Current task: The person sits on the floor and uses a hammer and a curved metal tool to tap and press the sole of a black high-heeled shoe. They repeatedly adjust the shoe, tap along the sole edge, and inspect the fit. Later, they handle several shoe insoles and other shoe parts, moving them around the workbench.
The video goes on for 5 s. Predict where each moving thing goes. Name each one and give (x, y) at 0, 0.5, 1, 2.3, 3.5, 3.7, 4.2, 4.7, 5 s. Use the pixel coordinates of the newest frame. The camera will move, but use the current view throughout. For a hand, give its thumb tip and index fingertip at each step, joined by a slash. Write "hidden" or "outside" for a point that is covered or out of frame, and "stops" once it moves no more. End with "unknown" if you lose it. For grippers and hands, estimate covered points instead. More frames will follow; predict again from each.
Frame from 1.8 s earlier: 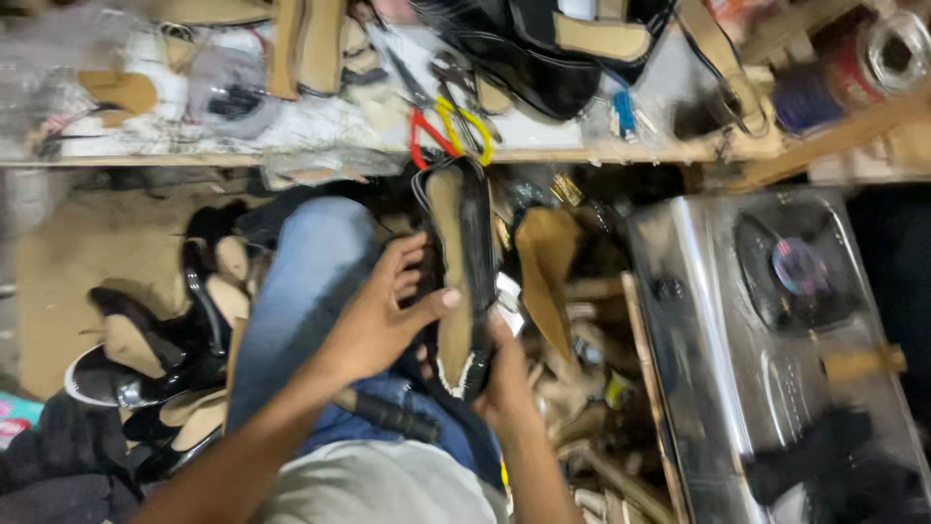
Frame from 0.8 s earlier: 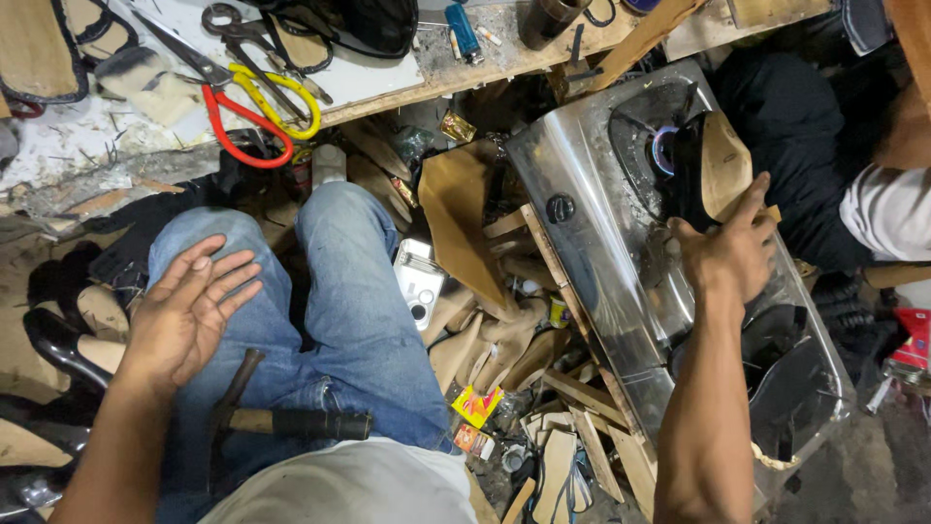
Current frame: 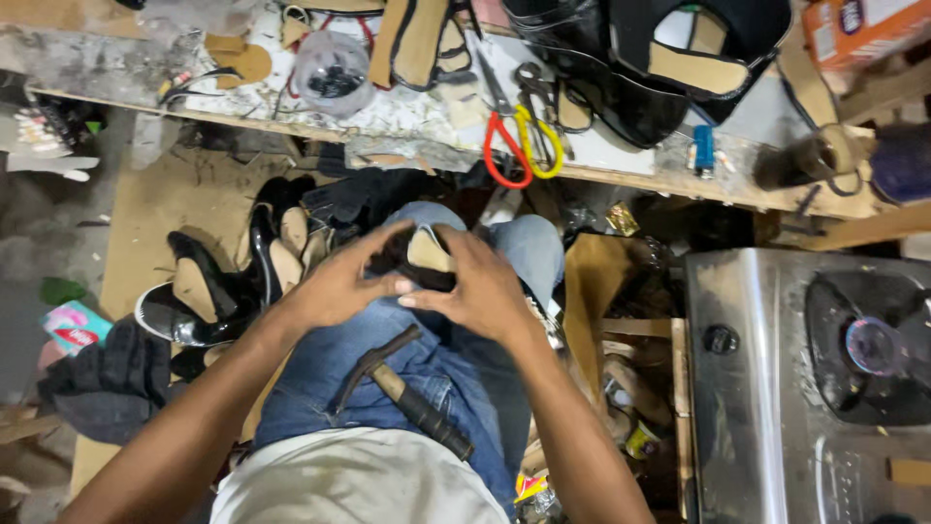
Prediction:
black patent shoe on a last: (428, 258) (422, 256) (409, 255) (410, 259) (412, 261) (416, 254) (357, 327) (355, 338) (357, 347)
left hand: (404, 281)/(406, 222) (391, 244)/(390, 234) (377, 262)/(378, 227) (387, 267)/(366, 216) (388, 262)/(366, 216) (396, 254)/(380, 206) (355, 192)/(398, 217) (360, 187)/(386, 231) (357, 200)/(377, 231)
right hand: (411, 303)/(441, 237) (388, 287)/(405, 220) (383, 284)/(394, 226) (381, 281)/(408, 209) (413, 289)/(435, 224) (410, 290)/(441, 230) (376, 325)/(398, 304) (408, 250)/(402, 235) (397, 256)/(389, 242)

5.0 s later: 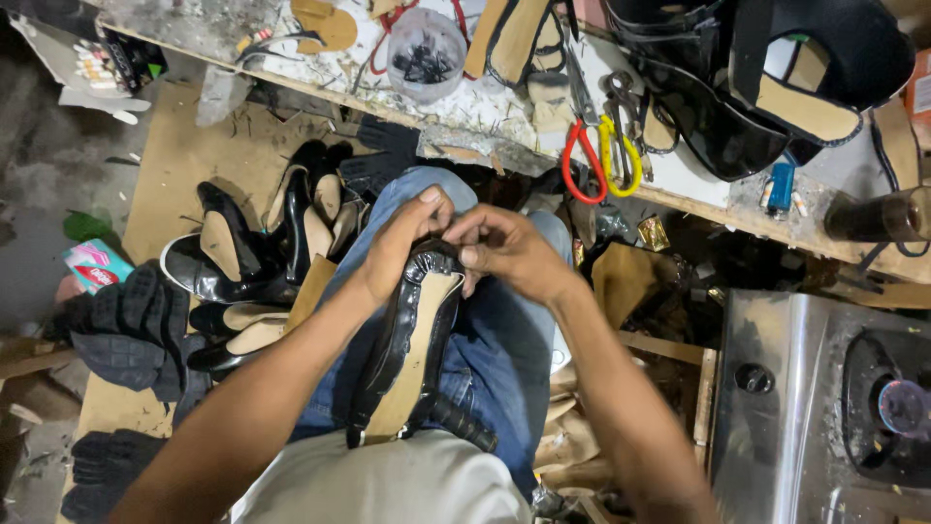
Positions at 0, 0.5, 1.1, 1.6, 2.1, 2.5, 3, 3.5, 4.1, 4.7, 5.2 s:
black patent shoe on a last: (409, 344) (408, 339) (411, 345) (411, 341) (482, 241) (521, 289) (517, 284) (513, 285) (531, 276) stops
hammer with black-wrapped handle: (458, 422) (458, 422) (458, 422) (458, 422) (458, 422) (426, 396) (529, 314) (585, 319) (522, 296) (534, 298) (575, 332)
left hand: (429, 194)/(442, 227) (428, 191)/(439, 225) (435, 201)/(447, 233) (429, 194)/(442, 227) (443, 174)/(442, 170) (487, 288)/(490, 237) (478, 282)/(476, 227) (485, 305)/(481, 241) (491, 290)/(488, 224) (475, 302)/(481, 225) (484, 274)/(480, 226)
right hand: (461, 257)/(451, 240) (461, 263)/(451, 241) (464, 279)/(454, 250) (456, 275)/(457, 242) (475, 303)/(516, 228) (418, 416)/(425, 386) (527, 307)/(512, 319) (584, 324)/(531, 337) (507, 285)/(498, 289) (532, 311)/(507, 341) (535, 363)/(538, 345)

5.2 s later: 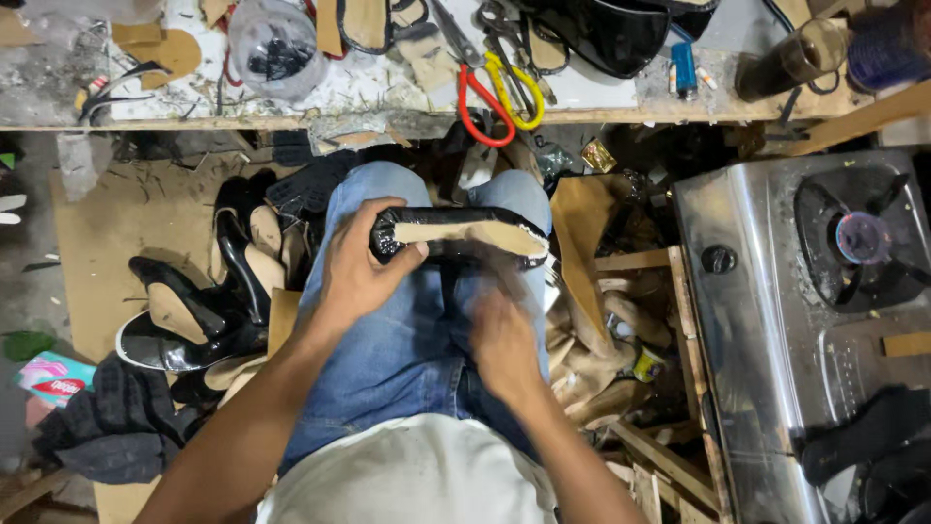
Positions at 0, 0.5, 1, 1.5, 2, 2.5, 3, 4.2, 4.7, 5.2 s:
black patent shoe on a last: (460, 236) (465, 241) (465, 239) (465, 240) (466, 237) (464, 236) (467, 241) (439, 283) (421, 283) (379, 234)
hammer with black-wrapped handle: (498, 269) (541, 306) (467, 311) (431, 291) (512, 291) (521, 248) (409, 403) (432, 387) stops
metal pincers: (506, 51) (506, 51) (506, 51) (506, 51) (506, 51) (506, 51) (506, 51) (506, 51) (510, 26) (462, 264)
left hand: (420, 247)/(398, 202) (430, 276)/(407, 204) (426, 270)/(404, 202) (425, 265)/(401, 201) (438, 255)/(404, 212) (436, 251)/(396, 206) (484, 280)/(495, 202) (407, 308)/(391, 227) (376, 280)/(363, 231) (356, 241)/(353, 192)
right hand: (482, 314)/(488, 296) (501, 268)/(482, 303) (471, 319)/(441, 263) (438, 315)/(425, 283) (508, 297)/(492, 338) (533, 244)/(509, 295) (413, 416)/(408, 391) (534, 126)/(536, 110) (518, 36)/(530, 36) (468, 289)/(473, 286)

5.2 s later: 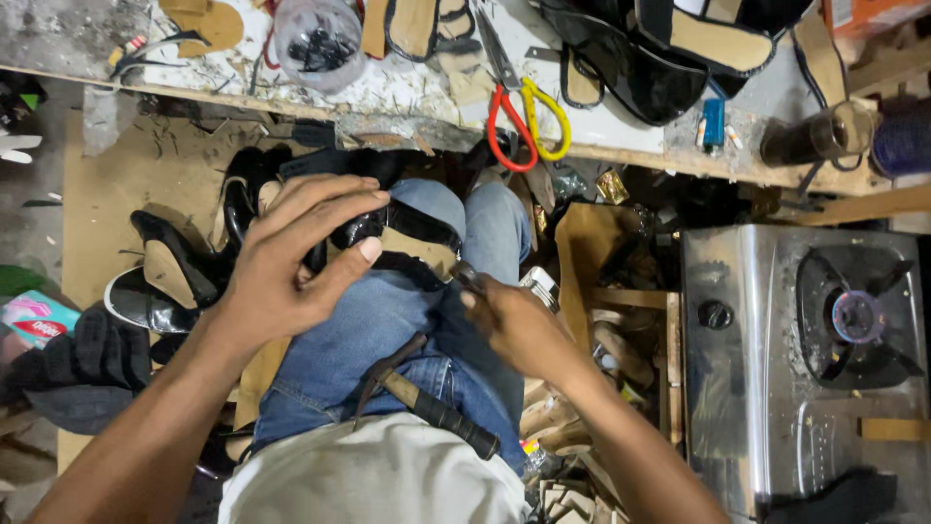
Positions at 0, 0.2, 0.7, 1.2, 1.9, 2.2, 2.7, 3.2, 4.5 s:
black patent shoe on a last: (396, 245) (378, 249) (289, 268) (291, 232) (426, 307) (407, 324) (438, 246) (443, 250) (423, 229)
metal pincers: (468, 279) (500, 280) (422, 295) (493, 237) (549, 60) stops
narrow tan shank strip: (375, 29) (375, 29) (375, 29) (375, 29) outside outside (483, 338) (433, 246) (437, 220)
left hand: (372, 248)/(378, 200) (329, 248)/(333, 207) (221, 274)/(202, 242) (177, 234)/(181, 207) (394, 309)/(402, 267) (380, 360)/(392, 298) (413, 243)/(410, 199) (386, 218)/(407, 207) (471, 279)/(484, 199)
right hand: (470, 305)/(475, 303) (501, 297)/(498, 287) (446, 315)/(443, 299) (492, 243)/(489, 230) (405, 58)/outside outside (530, 295)/(534, 274) (469, 253)/(470, 249) (525, 188)/(528, 167)

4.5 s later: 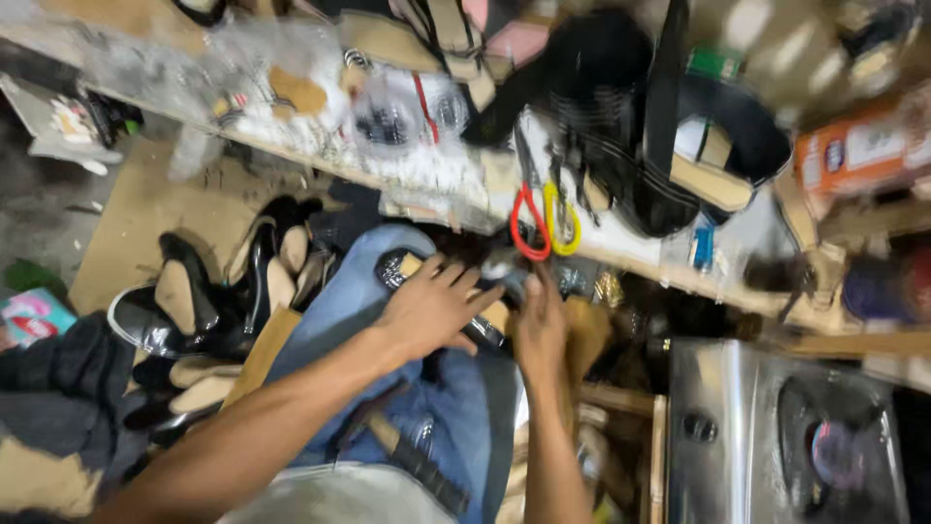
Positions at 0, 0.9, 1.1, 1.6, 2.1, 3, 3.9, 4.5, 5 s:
black patent shoe on a last: (442, 297) (121, 342) (119, 467) (160, 463) (161, 462) hidden hidden hidden hidden
left hand: (472, 351)/(497, 280) (212, 377)/(164, 321) (136, 410)/(158, 401) (243, 470)/(247, 441) (233, 328)/(228, 312) (450, 327)/(454, 315) (425, 326)/(429, 318) (434, 322)/(429, 317) (451, 324)/(453, 319)
right hand: (535, 277)/(540, 259) (277, 258)/(276, 259) (324, 276)/(312, 270) (322, 285)/(311, 279) (393, 309)/(387, 296) (511, 361)/(507, 350) outside/(503, 518) (513, 450)/(522, 463) (617, 490)/(589, 467)

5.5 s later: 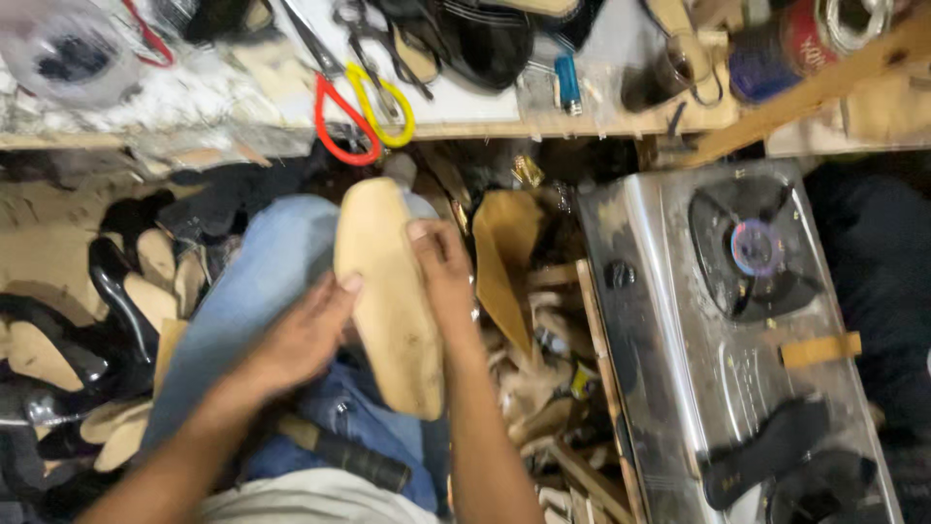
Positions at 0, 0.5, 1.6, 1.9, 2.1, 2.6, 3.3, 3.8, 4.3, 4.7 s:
beige shoe last: (388, 295) (366, 264) (410, 308) (398, 305) (406, 309) (405, 305) (393, 305) (362, 298) (366, 298) (365, 312)
tan insoles with black straps: outside outside outside outside outside outside outside (242, 24) (246, 30) outside
black sole with gold lettering: (221, 15) (221, 15) (221, 15) (221, 15) (221, 15) (221, 15) (221, 15) (221, 15) outside outside
left hand: (356, 277)/(363, 253) (308, 237)/(324, 220) (8, 31)/(27, 23) outside outside outside outside (257, 55)/outside (256, 53)/outside outside
right hand: (414, 230)/(403, 235) (379, 323)/(397, 265) (417, 337)/(432, 296) (406, 338)/(425, 293) (414, 338)/(436, 294) (417, 336)/(434, 293) (403, 333)/(422, 291) (360, 339)/(396, 297) (362, 340)/(396, 299) (363, 331)/(392, 288)

